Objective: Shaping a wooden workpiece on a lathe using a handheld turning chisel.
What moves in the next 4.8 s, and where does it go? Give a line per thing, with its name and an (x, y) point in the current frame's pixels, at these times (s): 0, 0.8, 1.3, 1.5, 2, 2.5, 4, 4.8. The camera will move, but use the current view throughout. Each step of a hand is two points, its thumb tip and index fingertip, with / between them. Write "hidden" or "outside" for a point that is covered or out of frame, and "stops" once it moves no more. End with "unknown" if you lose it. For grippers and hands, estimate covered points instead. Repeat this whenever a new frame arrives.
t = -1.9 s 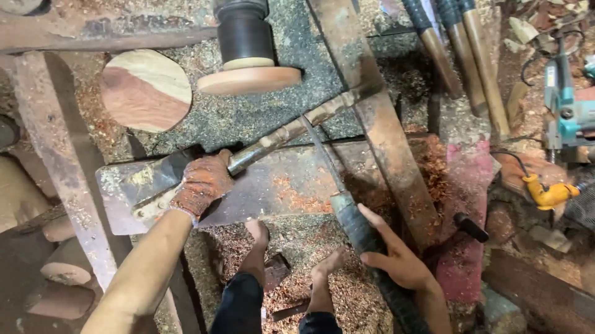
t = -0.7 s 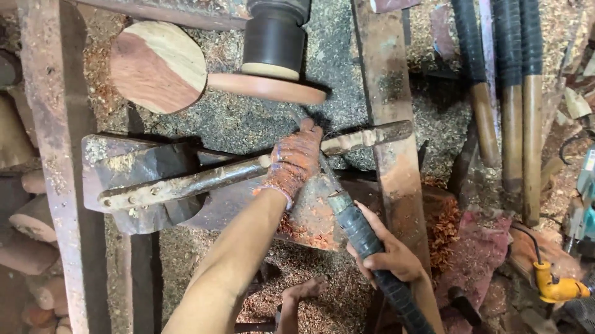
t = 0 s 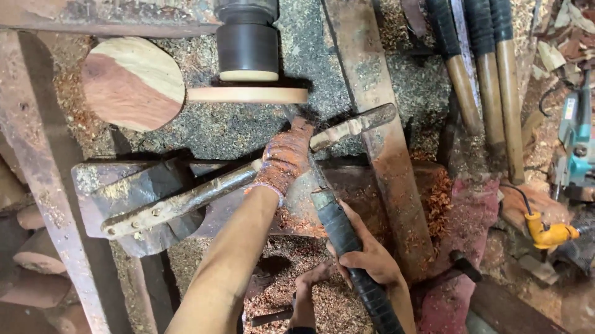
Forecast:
turning chisel with black wrapped handle: (337, 225) (332, 226) (332, 227) (339, 230) (352, 226) (346, 226) (325, 223) (332, 227)
left hand: (300, 120)/(285, 127) (316, 117)/(299, 121) (319, 120)/(336, 116) (309, 148)/(333, 128) (307, 132)/(303, 123) (313, 123)/(305, 116) (317, 139)/(335, 118) (320, 136)/(324, 129)
right hand: (343, 264)/(337, 202) (332, 257)/(334, 199) (332, 259)/(336, 214) (344, 268)/(349, 209) (352, 264)/(346, 202) (342, 266)/(342, 209) (314, 256)/(330, 201) (326, 262)/(332, 205)

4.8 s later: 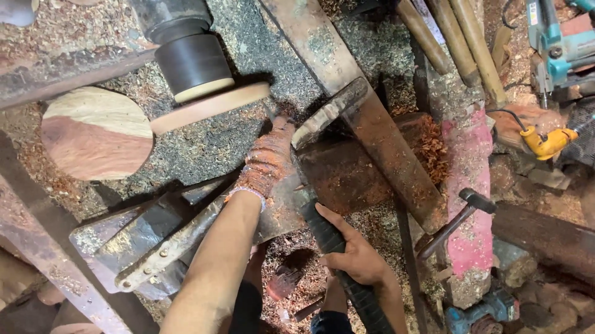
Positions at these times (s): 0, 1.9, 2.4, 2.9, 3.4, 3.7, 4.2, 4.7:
turning chisel with black wrapped handle: (323, 228) (315, 229) (309, 228) (317, 230) (325, 226) (329, 226) (326, 228) (317, 230)
left hand: (283, 140)/(285, 132) (284, 119)/(267, 131) (284, 130)/(278, 123) (281, 142)/(287, 127) (276, 146)/(280, 140) (271, 137)/(262, 143) (271, 139)/(267, 140) (280, 153)/(290, 134)
right hand: (326, 266)/(316, 207) (317, 269)/(312, 212) (309, 268)/(312, 209) (318, 271)/(312, 213) (331, 267)/(318, 213) (341, 266)/(325, 213) (333, 269)/(322, 216) (319, 271)/(313, 214)

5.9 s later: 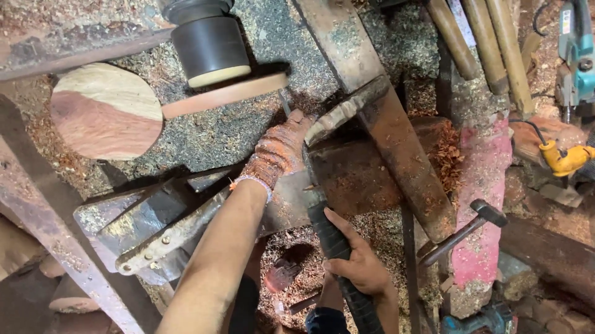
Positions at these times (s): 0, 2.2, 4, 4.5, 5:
turning chisel with black wrapped handle: (326, 227) (320, 240) (323, 230) (330, 224) (336, 224)
left hand: (291, 152)/(311, 120) (273, 121)/(293, 101) (297, 115)/(280, 127) (291, 116)/(275, 119) (286, 123)/(269, 130)
right hand: (329, 271)/(324, 213) (320, 284)/(335, 218) (321, 271)/(332, 212) (331, 267)/(336, 208) (342, 266)/(339, 208)

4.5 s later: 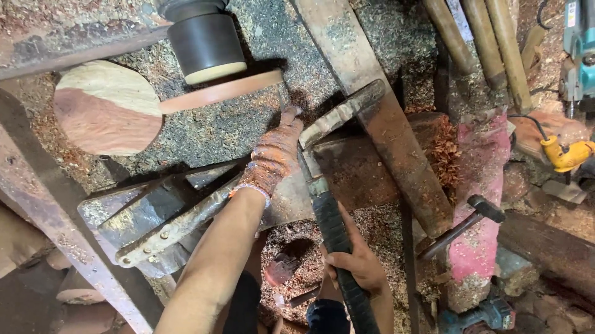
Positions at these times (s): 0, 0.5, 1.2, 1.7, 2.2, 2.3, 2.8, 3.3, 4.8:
turning chisel with black wrapped handle: (328, 218) (335, 218) (327, 220) (326, 220) (332, 218) (335, 218) (342, 216) (332, 221) (336, 218)
left hand: (289, 109)/(273, 113) (284, 116)/(268, 124) (293, 135)/(298, 120) (287, 138)/(294, 120) (289, 128)/(283, 117) (287, 121)/(276, 118) (282, 123)/(269, 130) (282, 121)/(267, 135) (276, 138)/(271, 140)
right hand: (329, 260)/(335, 202) (340, 260)/(338, 201) (326, 261)/(335, 204) (322, 260)/(332, 202) (335, 261)/(337, 201) (338, 261)/(339, 201) (352, 259)/(345, 198) (338, 263)/(338, 204) (350, 261)/(339, 200)

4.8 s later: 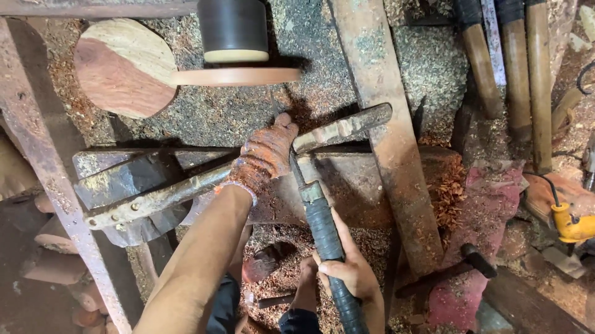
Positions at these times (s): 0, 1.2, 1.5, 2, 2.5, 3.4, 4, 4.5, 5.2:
turning chisel with black wrapped handle: (322, 224) (308, 222) (311, 222) (320, 220) (325, 217) (313, 220) (310, 220) (317, 222) (324, 218)
left hand: (282, 128)/(276, 129) (284, 132)/(289, 129) (285, 130)/(286, 130) (283, 139)/(288, 132) (281, 141)/(287, 134) (286, 136)/(294, 130) (292, 119)/(287, 118) (285, 146)/(292, 137) (280, 131)/(278, 124)
right hand: (324, 271)/(330, 207) (301, 269)/(320, 213) (307, 267)/(322, 211) (322, 269)/(330, 209) (331, 266)/(334, 205) (308, 266)/(320, 209) (302, 267)/(319, 211) (317, 270)/(326, 209) (330, 267)/(331, 206)

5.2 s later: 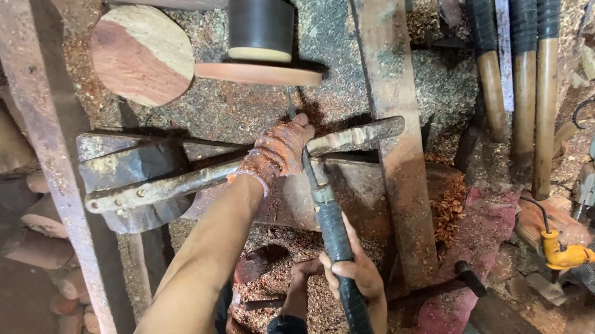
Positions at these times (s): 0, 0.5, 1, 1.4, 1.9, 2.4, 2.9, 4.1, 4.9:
turning chisel with black wrapped handle: (331, 224) (302, 250) (282, 229) (290, 226) (298, 224) (304, 226) (291, 231) (305, 228) (314, 226)
left hand: (294, 136)/(292, 129) (216, 153)/(210, 160) (286, 121)/(284, 119) (281, 140)/(286, 129) (280, 139)/(280, 126) (282, 122)/(262, 131) (283, 124)/(266, 127) (282, 127)/(272, 124) (279, 133)/(272, 133)
right hand: (336, 272)/(337, 212) (301, 304)/(315, 240) (270, 273)/(295, 218) (275, 274)/(303, 220) (288, 273)/(310, 215) (301, 276)/(317, 215) (280, 279)/(305, 221) (302, 278)/(316, 217) (318, 278)/(323, 216)

